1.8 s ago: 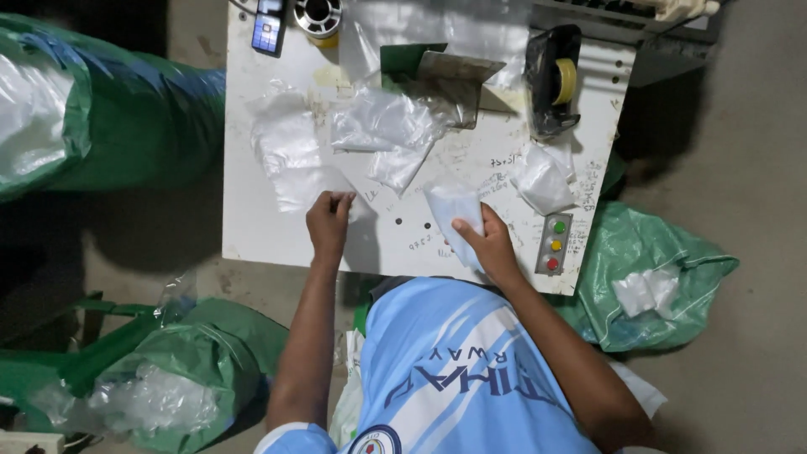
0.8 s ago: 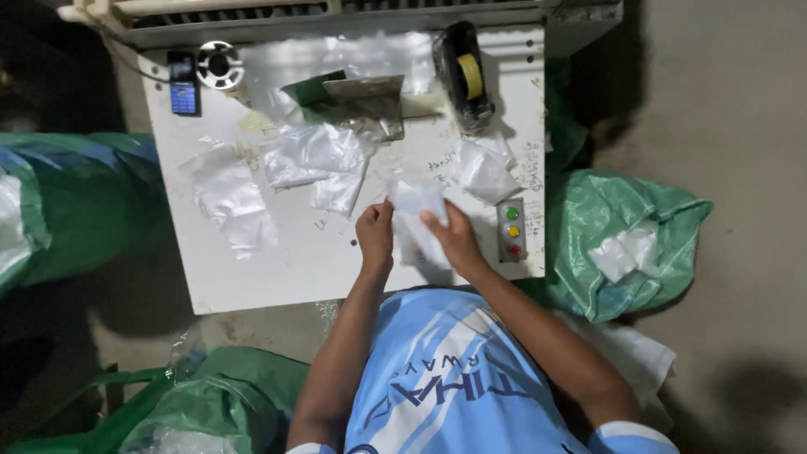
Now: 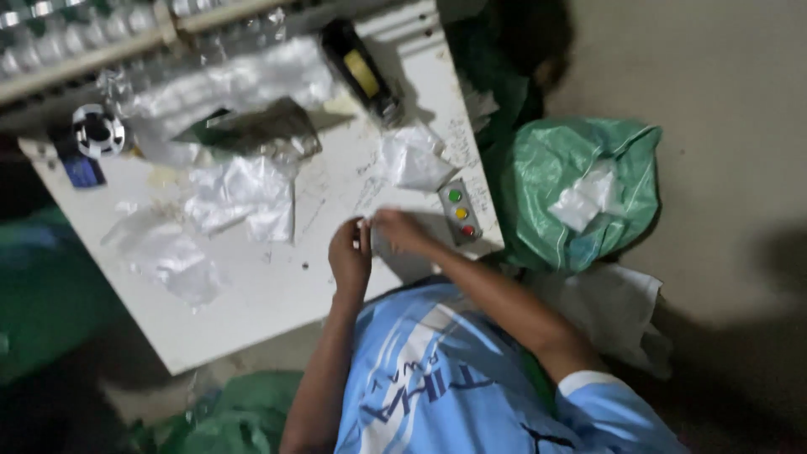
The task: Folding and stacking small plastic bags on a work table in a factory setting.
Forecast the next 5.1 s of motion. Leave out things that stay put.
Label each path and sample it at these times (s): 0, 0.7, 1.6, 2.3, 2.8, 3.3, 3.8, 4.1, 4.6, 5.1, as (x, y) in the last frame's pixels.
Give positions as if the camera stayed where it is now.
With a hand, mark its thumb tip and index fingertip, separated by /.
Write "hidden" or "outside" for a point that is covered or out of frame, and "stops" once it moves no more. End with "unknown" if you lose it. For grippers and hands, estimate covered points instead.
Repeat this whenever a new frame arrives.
stack of small clear plastic bags: (381, 237) (364, 253) (379, 272) (339, 237) (339, 240) (370, 227) (406, 153) (406, 160) stops
folded bundle of clear plastic bags: (271, 216) (271, 216) (271, 216) (271, 216) (271, 216) (271, 216) (299, 219) (327, 229) (337, 250) (352, 276)
left hand: (365, 220)/(364, 220) (354, 243)/(346, 231) (370, 263)/(364, 258) (336, 247)/(329, 245) (342, 243)/(339, 244) (364, 231)/(359, 235) (335, 242)/(319, 229) (333, 237)/(319, 219) (340, 251)/(333, 246) (350, 274)/(345, 271)
right hand: (375, 225)/(372, 225) (365, 231)/(364, 218) (382, 261)/(380, 251) (371, 90)/(389, 94) (425, 108)/(433, 116) (362, 220)/(389, 229) (393, 198)/(390, 185) (350, 284)/(333, 260) (365, 289)/(347, 267) (360, 269)/(360, 260)

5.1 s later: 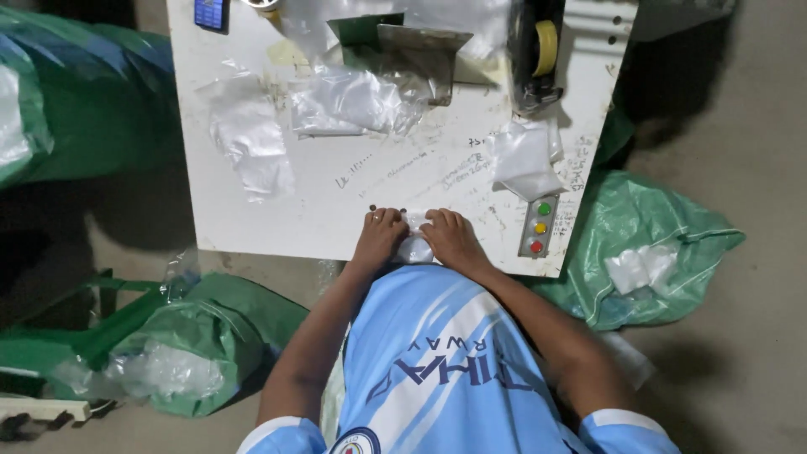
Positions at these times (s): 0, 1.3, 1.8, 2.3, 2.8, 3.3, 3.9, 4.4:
folded bundle of clear plastic bags: (414, 240) (452, 196) (451, 202) (449, 193) (454, 189) (453, 190) (472, 181) (450, 154)
left hand: (406, 236)/(402, 231) (432, 203)/(429, 202) (441, 210)/(439, 205) (441, 205)/(439, 204) (445, 203)/(444, 200) (445, 202)/(446, 199) (464, 169)/(457, 165) (284, 35)/(274, 67)
right hand: (422, 237)/(425, 228) (542, 69)/(545, 81) (527, 80)/(534, 82) (550, 82)/(563, 76) (569, 104)/(563, 104) (534, 80)/(539, 79) (573, 83)/(575, 95) (489, 47)/(491, 46)

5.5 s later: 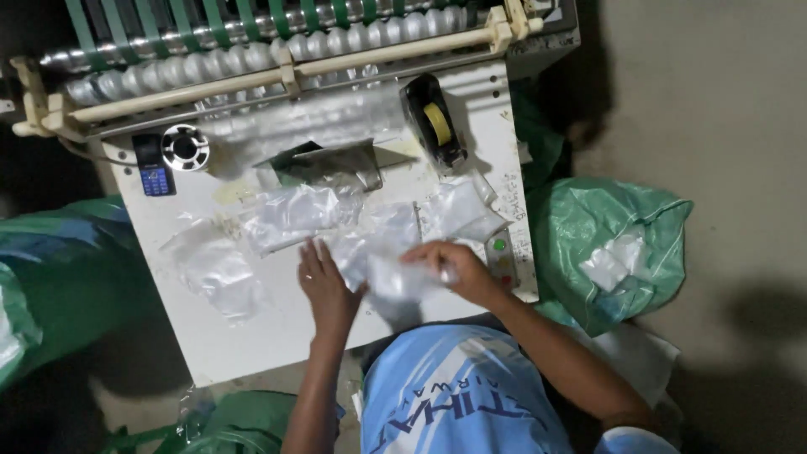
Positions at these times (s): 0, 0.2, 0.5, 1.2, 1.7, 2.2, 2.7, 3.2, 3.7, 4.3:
stack of small clear plastic bags: (403, 275) (428, 346) (424, 347) (391, 330) (389, 343) (367, 351) (372, 344) (381, 333) (438, 281) (401, 323)
stack of small clear plastic bags: (353, 256) (358, 282) stops
single clear plastic bag: hidden hidden hidden (238, 315) (226, 295) (245, 306) (293, 317) (374, 333) (377, 306) (399, 316)
left hand: (368, 288)/(320, 242) (398, 360)/(391, 363) (403, 342)/(399, 332) (390, 294)/(372, 285) (267, 304)/(255, 306) (229, 303)/(246, 300) (287, 287)/(284, 307) (367, 286)/(372, 292) (336, 287)/(331, 292) (370, 276)/(381, 290)
right hand: (419, 287)/(438, 275) (438, 324)/(442, 321) (439, 330)/(424, 336) (392, 321)/(399, 281) (397, 308)/(404, 291) (386, 314)/(394, 296) (388, 311)/(395, 295) (383, 307)/(384, 291) (443, 270)/(448, 269) (403, 309)/(393, 302)

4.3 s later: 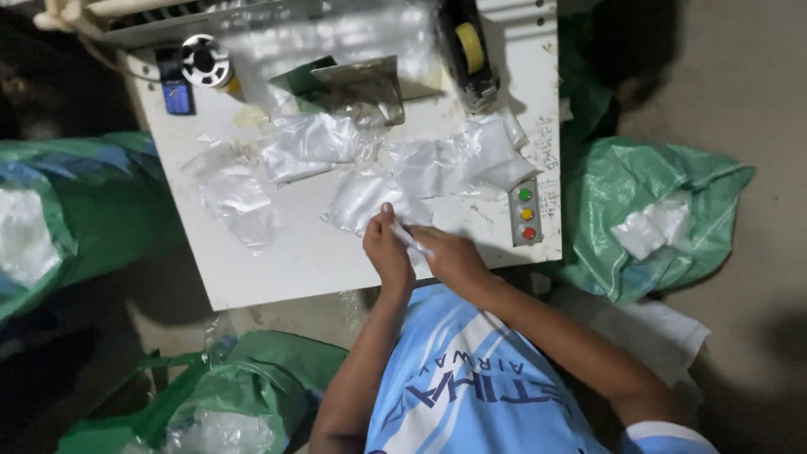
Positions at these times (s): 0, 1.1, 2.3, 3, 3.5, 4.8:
stack of small clear plastic bags: (409, 238) (483, 240) stops
stack of small clear plastic bags: (366, 202) (366, 202) (488, 217) (442, 215) (393, 229) (435, 215)
single clear plastic bag: hidden (373, 193) (477, 207) (432, 199) (393, 229) hidden
left hand: (384, 206)/(395, 222) (382, 209)/(371, 217) (448, 195)/(452, 202) (373, 209)/(366, 211) (369, 208)/(380, 218) (439, 209)/(435, 209)
right hand: (416, 244)/(406, 236) (472, 221)/(469, 208) (479, 229)/(485, 222) (439, 222)/(450, 217) (405, 238)/(401, 235) (482, 75)/(481, 65)

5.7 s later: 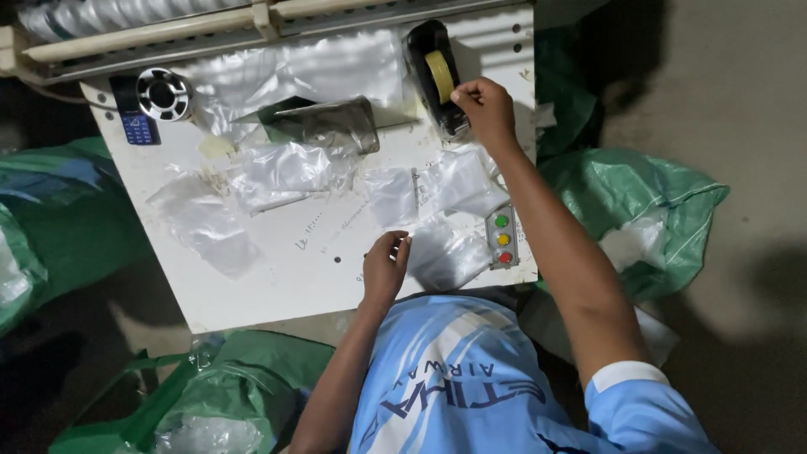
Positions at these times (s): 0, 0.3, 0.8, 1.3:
left hand: (407, 240)/(407, 239) (407, 241)/(407, 239) (407, 241)/(405, 239) (403, 256)/(396, 246)
right hand: (454, 95)/(456, 95) (457, 98)/(458, 86) (474, 156)/(472, 147) (487, 160)/(496, 153)

